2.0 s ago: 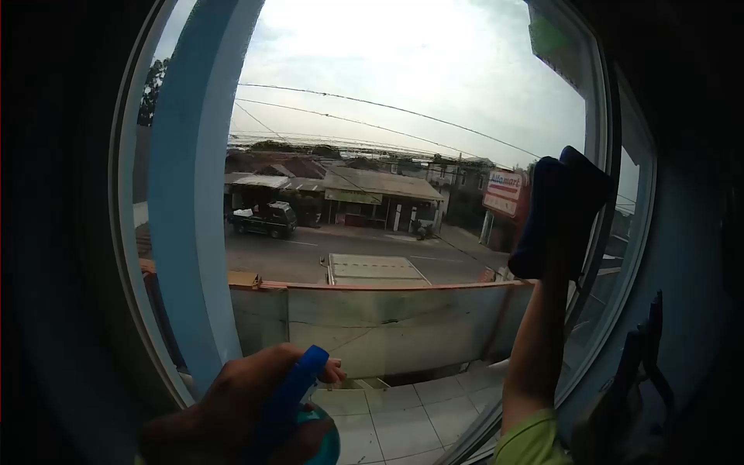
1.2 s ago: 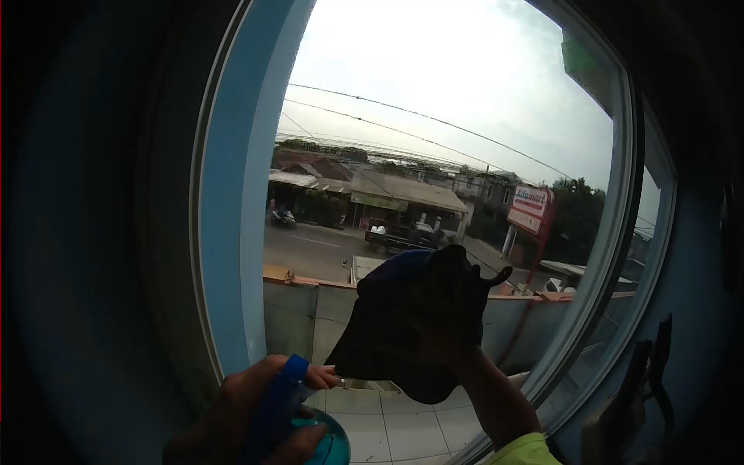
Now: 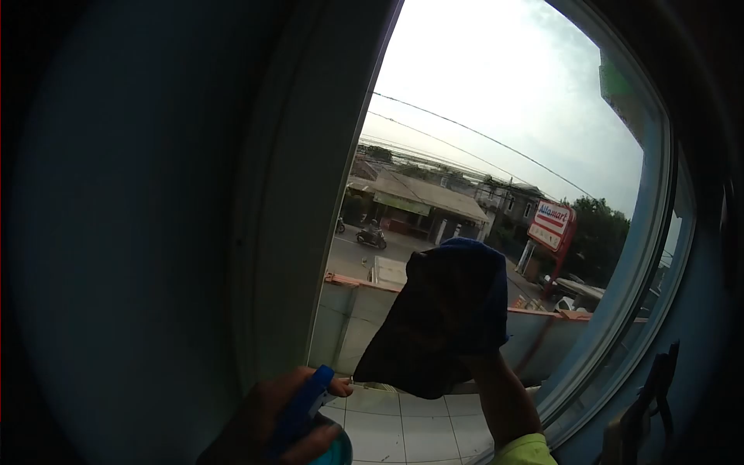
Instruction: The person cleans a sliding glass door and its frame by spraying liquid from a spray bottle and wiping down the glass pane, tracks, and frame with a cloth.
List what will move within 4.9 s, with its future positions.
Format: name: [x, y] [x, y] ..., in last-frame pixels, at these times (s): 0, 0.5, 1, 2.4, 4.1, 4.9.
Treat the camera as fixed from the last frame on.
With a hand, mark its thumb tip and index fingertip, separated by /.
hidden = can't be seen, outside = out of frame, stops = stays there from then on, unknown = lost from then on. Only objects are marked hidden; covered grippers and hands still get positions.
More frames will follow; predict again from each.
blue spray bottle: [312, 425] [309, 433] [309, 437] [446, 456] [494, 454] outside
blue and dark gray cloth: [439, 319] [366, 338] [378, 303] [475, 374] [581, 335] [522, 425]
left hand: [337, 436]/[325, 368] [333, 444]/[323, 378] [323, 447]/[316, 385] [449, 457]/[465, 433] [503, 455]/[504, 437] outside
right hand: [398, 322]/[414, 264] [319, 340]/[313, 309] [308, 309]/[308, 261] [454, 374]/[462, 351] [565, 331]/[582, 313] [521, 414]/[538, 407]

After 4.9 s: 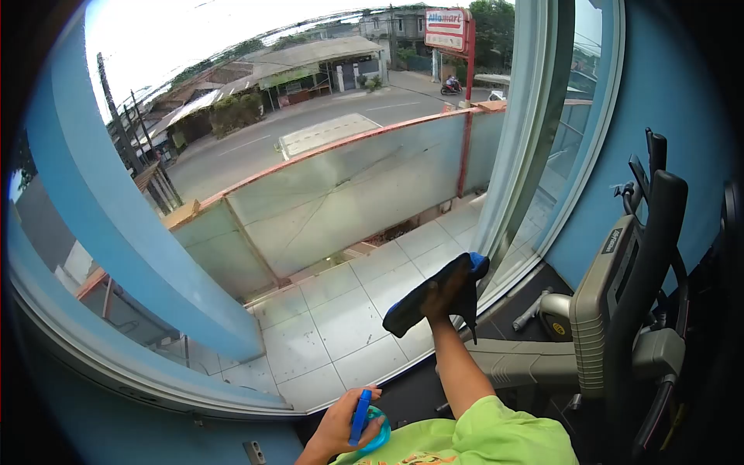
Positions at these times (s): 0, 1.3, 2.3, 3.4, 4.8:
blue spray bottle: [367, 424] [254, 454] [209, 461] outside outside
blue and dark gray cloth: [442, 294] [370, 317] [352, 319] [237, 411] [392, 464]
left hand: [381, 421]/[373, 395] [265, 449]/[256, 429] [214, 454]/[203, 438] [217, 459]/[204, 441] outside/[394, 434]
right hand: [433, 280]/[458, 258] [340, 292]/[376, 281] [308, 335]/[300, 323] [223, 418]/[221, 415] [391, 447]/[378, 436]

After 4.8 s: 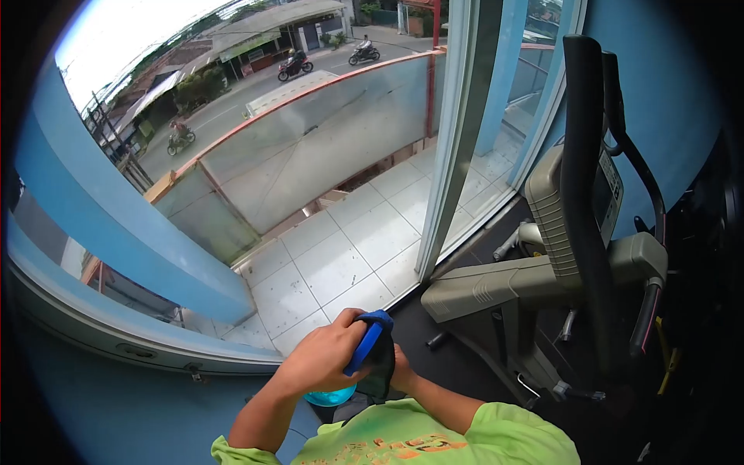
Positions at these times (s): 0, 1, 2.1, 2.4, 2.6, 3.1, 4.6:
blue spray bottle: [345, 366] [327, 359] [360, 334] [366, 331] [361, 345] [346, 350] [307, 373]
blue and dark gray cloth: [374, 370] [418, 293] [365, 257] [414, 222] [345, 275] [347, 246] [308, 305]
left hand: [364, 373]/[368, 330] [341, 369]/[364, 347] [366, 327]/[362, 317] [375, 323]/[370, 311] [370, 338]/[363, 325] [353, 342]/[345, 331] [308, 367]/[296, 358]
right hand: [372, 355]/[358, 345] [434, 273]/[423, 274] [369, 253]/[375, 238] [396, 213]/[400, 200] [344, 278]/[341, 267] [329, 268]/[329, 253] [306, 303]/[292, 301]

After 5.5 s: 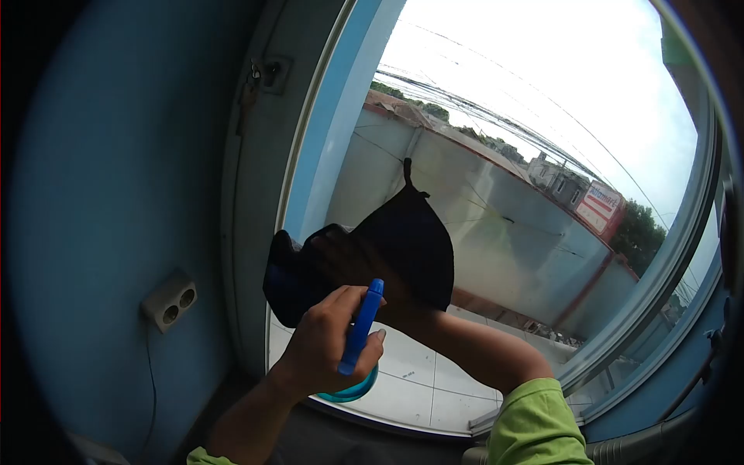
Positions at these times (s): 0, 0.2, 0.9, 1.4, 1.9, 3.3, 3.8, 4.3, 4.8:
blue spray bottle: [353, 355] [342, 358] [313, 334] [278, 335] [302, 421] [553, 445] [525, 423] [504, 428] [470, 421]
blue and dark gray cloth: [366, 262] [371, 248] [402, 108] [329, 331] [341, 401] outside [511, 462] [585, 366] [566, 369]
left hand: [377, 340]/[375, 305] [372, 342]/[367, 300] [339, 317]/[333, 272] [301, 314]/[296, 277] [324, 422]/[334, 397] [552, 455]/[572, 445] [537, 427]/[543, 415] [515, 432]/[520, 418] [478, 424]/[481, 409]
right hand: [330, 291]/[327, 243] [353, 255]/[341, 208] [347, 109]/[373, 61] [278, 337]/[270, 319] [348, 388]/[331, 377] [517, 444]/[488, 427] outside/[532, 444] [565, 363]/[573, 359] [537, 377]/[547, 371]

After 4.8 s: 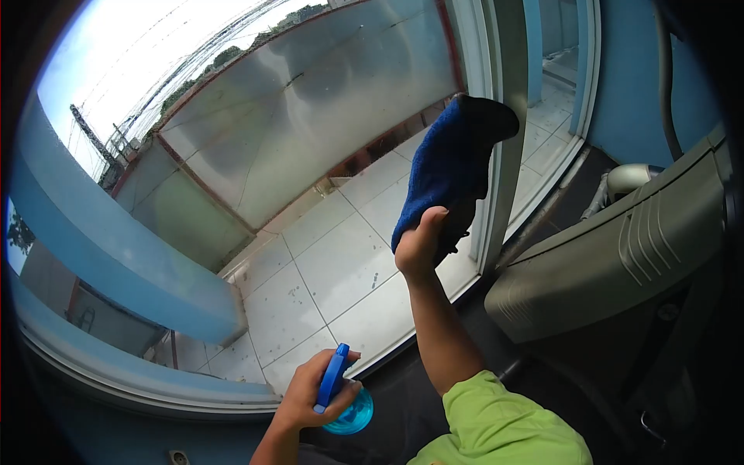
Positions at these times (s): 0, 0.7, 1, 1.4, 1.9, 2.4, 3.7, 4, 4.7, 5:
blue spray bottle: [342, 395] [320, 427] [312, 444] [295, 444] [269, 444] [259, 443] [231, 456] [226, 449] [230, 449] [265, 458]
blue and dark gray cloth: [451, 172] [374, 308] [355, 226] [361, 321] [345, 345] [270, 364] [239, 394] [179, 381] [199, 376] [259, 418]
left hand: [359, 388]/[354, 360] [331, 420]/[320, 393] [322, 434]/[310, 410] [299, 433]/[284, 409] [264, 433]/[247, 410] [250, 430]/[233, 413] [214, 441]/[204, 433] [216, 437]/[203, 432] [220, 437]/[205, 431] [252, 441]/[239, 430]
right hand: [409, 234]/[429, 199] [347, 319]/[359, 287] [308, 271]/[339, 226] [347, 331]/[349, 315] [331, 363]/[327, 352] [279, 375]/[266, 368] [236, 408]/[234, 401] [190, 402]/[172, 393] [218, 410]/[202, 403] [279, 429]/[274, 427]

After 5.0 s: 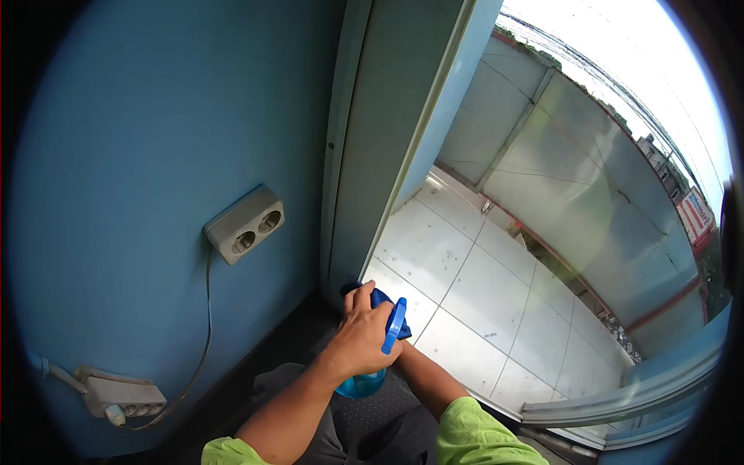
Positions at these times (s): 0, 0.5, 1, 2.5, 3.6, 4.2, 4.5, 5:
blue spray bottle: [370, 362] [434, 412] outside [540, 451] [485, 430] [446, 436] [446, 432] [432, 421]
blue and dark gray cloth: [381, 308] [461, 425] outside [604, 410] [582, 381] [562, 389] [512, 389] [553, 348]
left hand: [395, 340]/[388, 309] [443, 423]/[460, 410] outside [543, 451]/[551, 439] [488, 428]/[501, 411] [456, 438]/[468, 417] [459, 431]/[470, 408] [448, 419]/[457, 396]
right hand: [345, 316]/[342, 307] [467, 406]/[477, 390] outside [602, 402]/[611, 407] [574, 372]/[592, 372] [551, 380]/[563, 379] [499, 373]/[514, 377] [525, 355]/[546, 342]

